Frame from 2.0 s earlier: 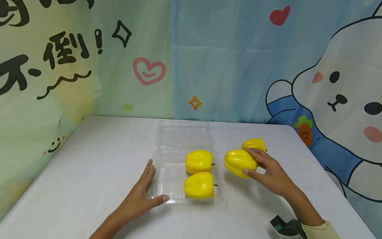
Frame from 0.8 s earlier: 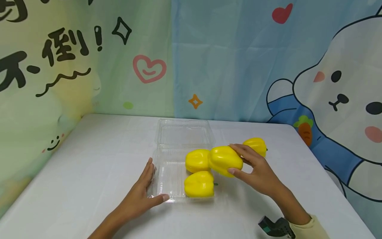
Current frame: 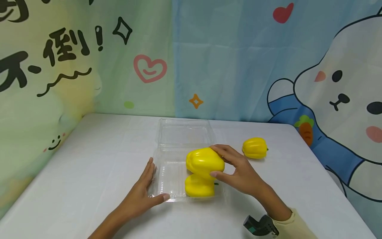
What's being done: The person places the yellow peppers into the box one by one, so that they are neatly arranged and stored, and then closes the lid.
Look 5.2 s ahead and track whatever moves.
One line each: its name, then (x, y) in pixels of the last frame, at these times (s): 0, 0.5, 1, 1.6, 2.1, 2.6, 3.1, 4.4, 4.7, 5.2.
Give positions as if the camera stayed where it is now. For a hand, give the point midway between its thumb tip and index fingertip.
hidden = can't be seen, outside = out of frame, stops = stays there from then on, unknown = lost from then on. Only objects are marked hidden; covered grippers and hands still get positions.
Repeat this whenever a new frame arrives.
yellow bell pepper: (208, 163) (199, 165) (187, 169) (177, 171) (171, 175) (169, 178) (170, 180) (169, 182) stops
right hand: (215, 158) (207, 160) (196, 164) (184, 166) (178, 170) (176, 173) (176, 174) (178, 178) (177, 178) (178, 174)

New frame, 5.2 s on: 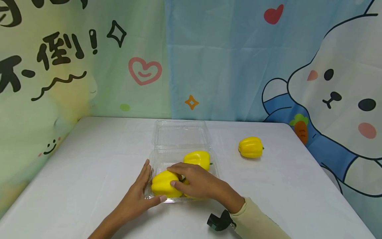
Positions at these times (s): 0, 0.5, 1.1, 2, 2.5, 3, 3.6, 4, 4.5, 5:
right hand: (174, 174) (175, 175) (176, 176) (175, 173) (175, 170) (183, 163) (195, 152) (207, 144) (222, 136) (231, 133)

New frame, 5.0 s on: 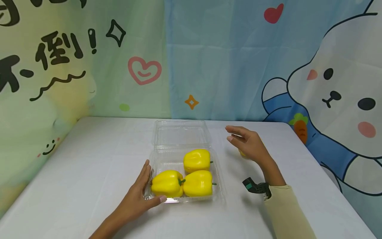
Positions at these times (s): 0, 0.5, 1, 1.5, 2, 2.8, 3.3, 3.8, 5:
yellow bell pepper: (247, 149) (247, 149) (247, 149) (247, 149) (247, 149) (249, 147) (247, 147) (246, 147) (233, 144)
right hand: (231, 132) (242, 130) (250, 130) (253, 132) (257, 137) (256, 142) (253, 140) (251, 142) (239, 139)

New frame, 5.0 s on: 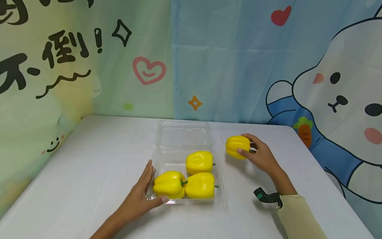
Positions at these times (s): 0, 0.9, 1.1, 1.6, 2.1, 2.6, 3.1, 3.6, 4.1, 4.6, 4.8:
yellow bell pepper: (238, 147) (237, 141) (234, 141) (218, 145) (210, 145) (200, 149) (191, 152) (182, 153) (177, 156) (174, 158) (174, 159)
right hand: (242, 141) (241, 134) (239, 135) (224, 139) (216, 140) (206, 143) (198, 147) (188, 148) (182, 150) (181, 152) (180, 153)

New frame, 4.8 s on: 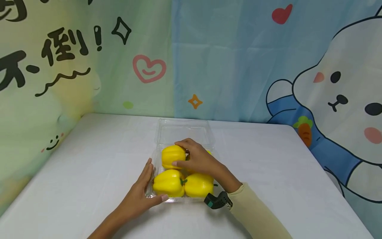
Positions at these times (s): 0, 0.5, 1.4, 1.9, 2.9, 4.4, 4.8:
right hand: (179, 152) (179, 152) (180, 155) (180, 154) (182, 155) (210, 131) (217, 130)

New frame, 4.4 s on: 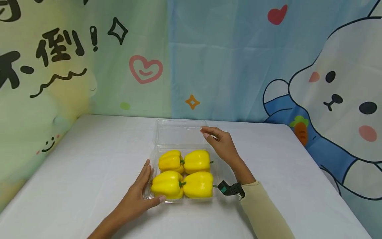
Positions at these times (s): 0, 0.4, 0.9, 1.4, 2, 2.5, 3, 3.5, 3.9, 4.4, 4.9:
right hand: (208, 131) (215, 130) (218, 136) (215, 139) (215, 139) (215, 138) (215, 135) (217, 131) (218, 128) (220, 125) (221, 124)

